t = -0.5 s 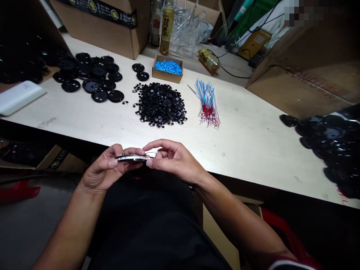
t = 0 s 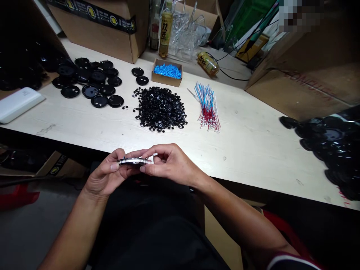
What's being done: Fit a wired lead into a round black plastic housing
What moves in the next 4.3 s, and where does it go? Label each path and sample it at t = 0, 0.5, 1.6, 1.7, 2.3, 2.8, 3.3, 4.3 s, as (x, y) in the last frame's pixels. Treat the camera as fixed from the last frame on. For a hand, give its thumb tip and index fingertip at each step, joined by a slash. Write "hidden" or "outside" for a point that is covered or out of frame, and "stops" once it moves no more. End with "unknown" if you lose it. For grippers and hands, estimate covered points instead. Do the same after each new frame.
round black plastic housing: (135, 162) (146, 151) (133, 120) (132, 119) (128, 122) (127, 129) (126, 135) (130, 135)
red and black wire lead with white connector: (151, 156) (152, 148) (124, 124) (124, 124) (121, 129) (117, 134) (109, 135) (129, 150)
left hand: (120, 163)/(121, 163) (142, 157)/(143, 150) (132, 125)/(129, 126) (132, 125)/(128, 126) (129, 129)/(126, 129) (125, 137)/(122, 136) (120, 141)/(118, 138) (125, 148)/(130, 123)
right hand: (142, 169)/(141, 163) (156, 156)/(149, 154) (141, 127)/(144, 122) (140, 127)/(143, 124) (133, 125)/(139, 130) (131, 129)/(144, 131) (135, 128)/(146, 133) (136, 134)/(143, 141)

